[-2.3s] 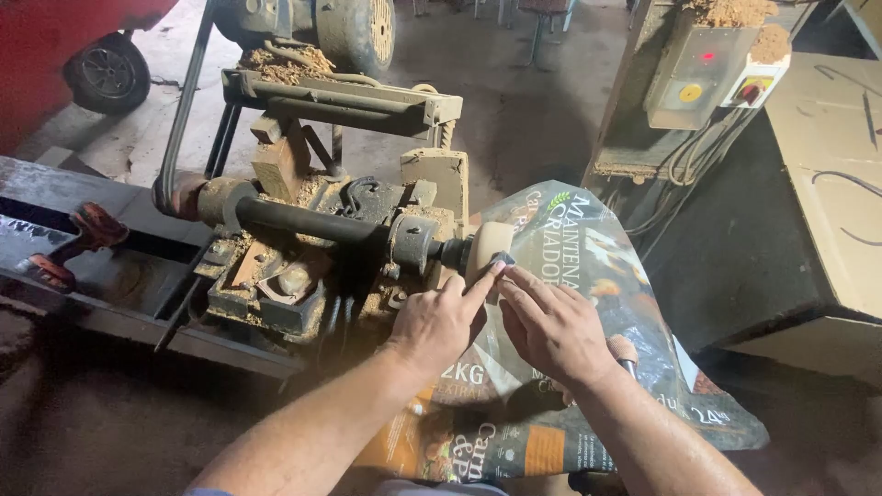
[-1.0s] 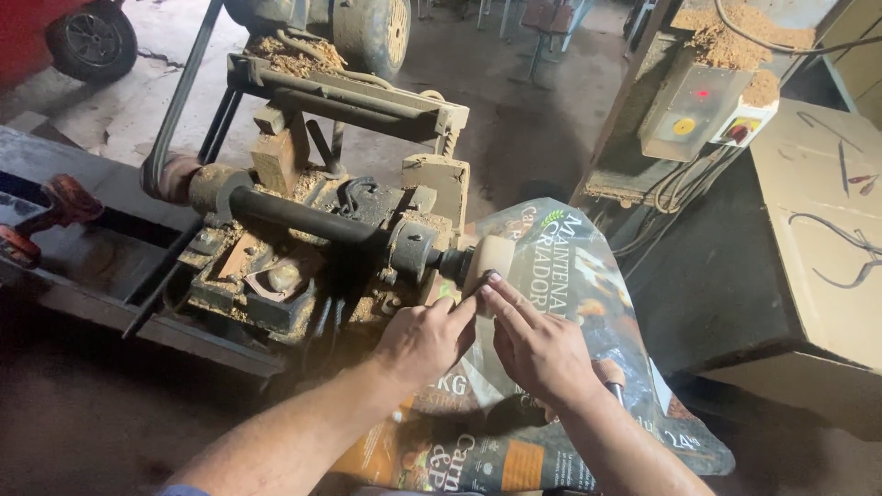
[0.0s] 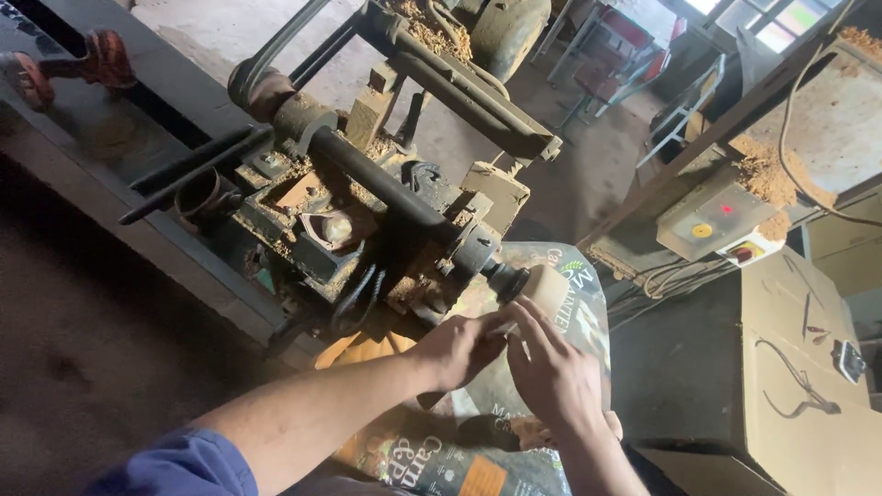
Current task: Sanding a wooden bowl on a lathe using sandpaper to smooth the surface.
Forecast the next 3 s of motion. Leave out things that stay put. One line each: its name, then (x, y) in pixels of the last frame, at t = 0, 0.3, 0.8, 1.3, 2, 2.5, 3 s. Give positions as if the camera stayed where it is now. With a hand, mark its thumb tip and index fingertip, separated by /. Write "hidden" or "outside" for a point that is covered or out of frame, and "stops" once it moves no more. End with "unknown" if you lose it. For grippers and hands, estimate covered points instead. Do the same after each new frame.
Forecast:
dark folded sandpaper strip: (499, 328) (521, 364) (530, 361) (533, 364) (521, 369) (449, 401) (455, 385)
left hand: (475, 315)/(513, 308) (518, 378)/(521, 381) (541, 361)/(532, 355) (537, 360)/(529, 354) (526, 387)/(521, 369) (457, 431)/(439, 409) (449, 415)/(447, 371)
right hand: (515, 331)/(509, 306) (545, 356)/(558, 344) (544, 357)/(541, 343) (543, 358)/(535, 345) (571, 351)/(566, 341) (622, 349)/(621, 340) (490, 428)/(488, 431)

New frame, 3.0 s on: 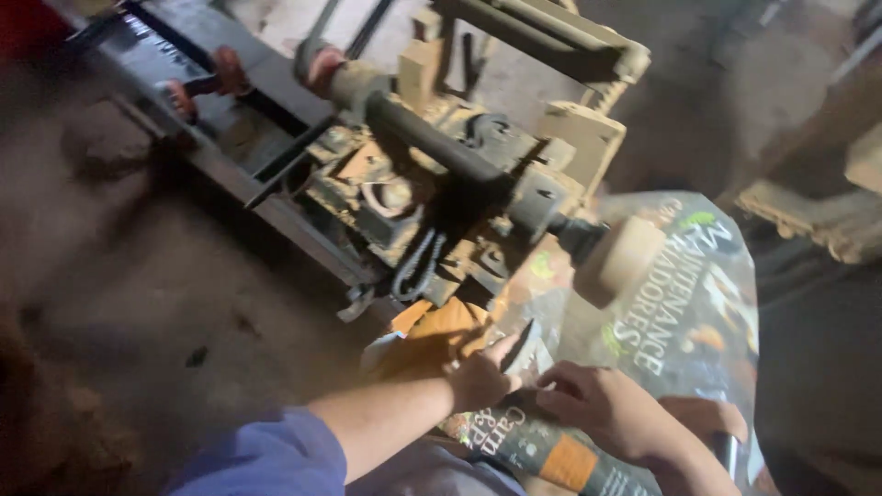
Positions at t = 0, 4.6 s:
dark folded sandpaper strip: (521, 350) (499, 347)
left hand: (511, 380)/(514, 335) (378, 194)/(372, 199)

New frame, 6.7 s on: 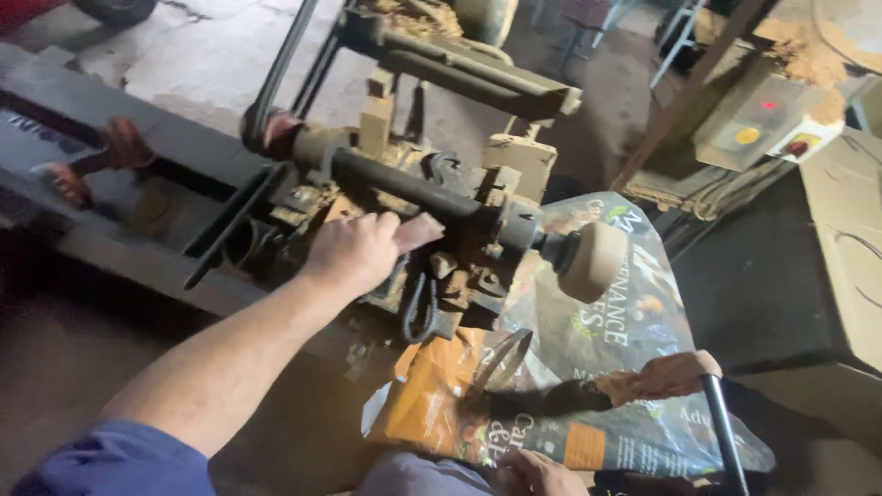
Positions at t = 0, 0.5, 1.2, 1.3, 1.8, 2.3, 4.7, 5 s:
reddish-brown sandpaper sheet: (416, 233) (464, 345) (560, 332) (567, 322) (604, 311) (593, 304) hidden (586, 318)
left hand: (405, 225)/(383, 239) (442, 321)/(445, 336) (554, 327)/(530, 313) (567, 314)/(571, 319) (596, 315)/(595, 326) (584, 307)/(579, 315) (579, 318)/(573, 318) (576, 319)/(569, 312)
right hand: (498, 475)/(501, 468) (520, 415)/(520, 371) (585, 322)/(586, 361) (584, 324)/(566, 346) (600, 315)/(592, 327) (588, 304)/(587, 320) (584, 320)/(573, 322) (581, 329)/(568, 337)

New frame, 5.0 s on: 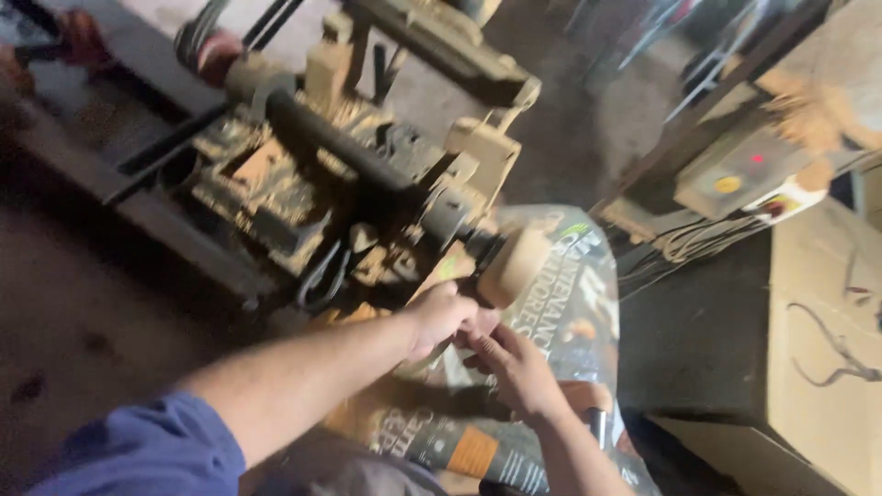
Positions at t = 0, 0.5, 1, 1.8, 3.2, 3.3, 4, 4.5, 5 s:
reddish-brown sandpaper sheet: (481, 320) (469, 305) (472, 297) (484, 315) (482, 313) (480, 313) (484, 317) (489, 324) (501, 324)
left hand: (471, 319)/(467, 311) (457, 325)/(466, 322) (462, 327)/(467, 322) (509, 316)/(499, 326) (476, 331)/(478, 316) (472, 313)/(477, 319) (500, 326)/(483, 320) (490, 336)/(500, 333) (489, 324)/(487, 327)
right hand: (469, 330)/(460, 335) (451, 346)/(451, 362) (454, 343)/(451, 358) (485, 328)/(477, 349) (470, 329)/(470, 359) (468, 337)/(467, 363) (485, 337)/(473, 352) (495, 335)/(481, 344) (509, 332)/(494, 339)

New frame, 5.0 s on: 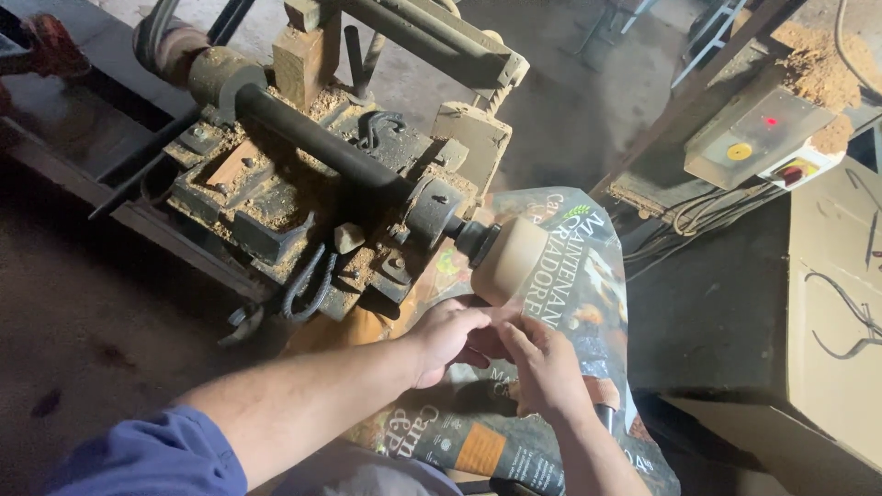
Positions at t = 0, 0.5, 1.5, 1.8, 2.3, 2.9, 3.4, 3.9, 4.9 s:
reddish-brown sandpaper sheet: (499, 316) (496, 319) (522, 313) (522, 311) (518, 348) (495, 277) (502, 252) (517, 250) (535, 267)
left hand: (486, 316)/(485, 318) (477, 331)/(495, 330) (500, 345)/(519, 336) (496, 347)/(513, 340) (493, 361)/(513, 345) (484, 361)/(500, 337) (457, 303)/(479, 283) (509, 341)/(520, 284) (497, 299)/(530, 264)
right hand: (507, 324)/(492, 332) (483, 331)/(482, 327) (501, 328)/(522, 300) (500, 338)/(516, 301) (512, 351)/(512, 329) (510, 207)/(524, 217) (518, 188)/(534, 201) (518, 179)/(535, 191) (543, 193)/(551, 198)

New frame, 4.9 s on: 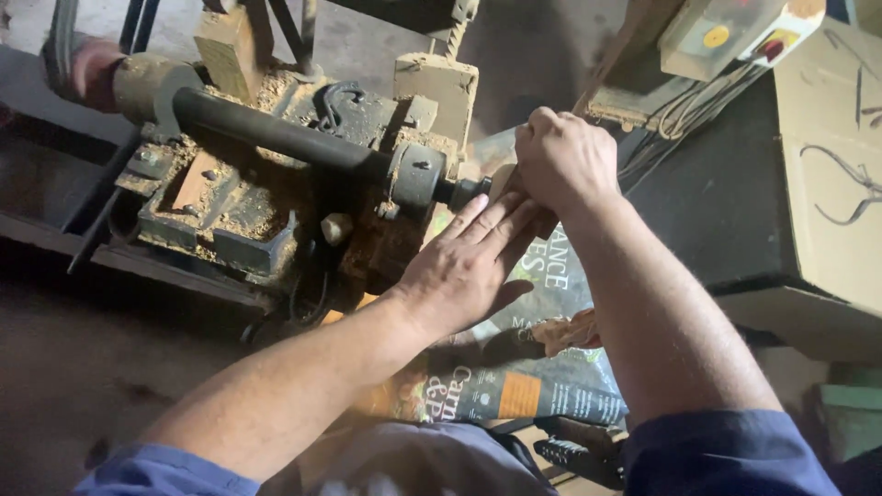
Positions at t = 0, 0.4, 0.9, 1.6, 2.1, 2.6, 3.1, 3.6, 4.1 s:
reddish-brown sandpaper sheet: (535, 214) (526, 215) (529, 222) (474, 250) (451, 289) (472, 253) (485, 253) (498, 266) (503, 272)
left hand: (503, 257)/(530, 212) (489, 261)/(512, 219) (500, 274)/(516, 242) (461, 307)/(453, 257) (449, 289)/(460, 294) (470, 258)/(467, 284) (483, 269)/(474, 281) (493, 272)/(498, 279) (497, 280)/(505, 283)
right hand: (526, 131)/(535, 134) (512, 137)/(527, 137) (518, 138)/(537, 147) (490, 216)/(506, 225) (483, 335)/(460, 295) (469, 322)/(474, 268) (495, 313)/(490, 279) (503, 327)/(493, 289) (515, 320)/(501, 298)

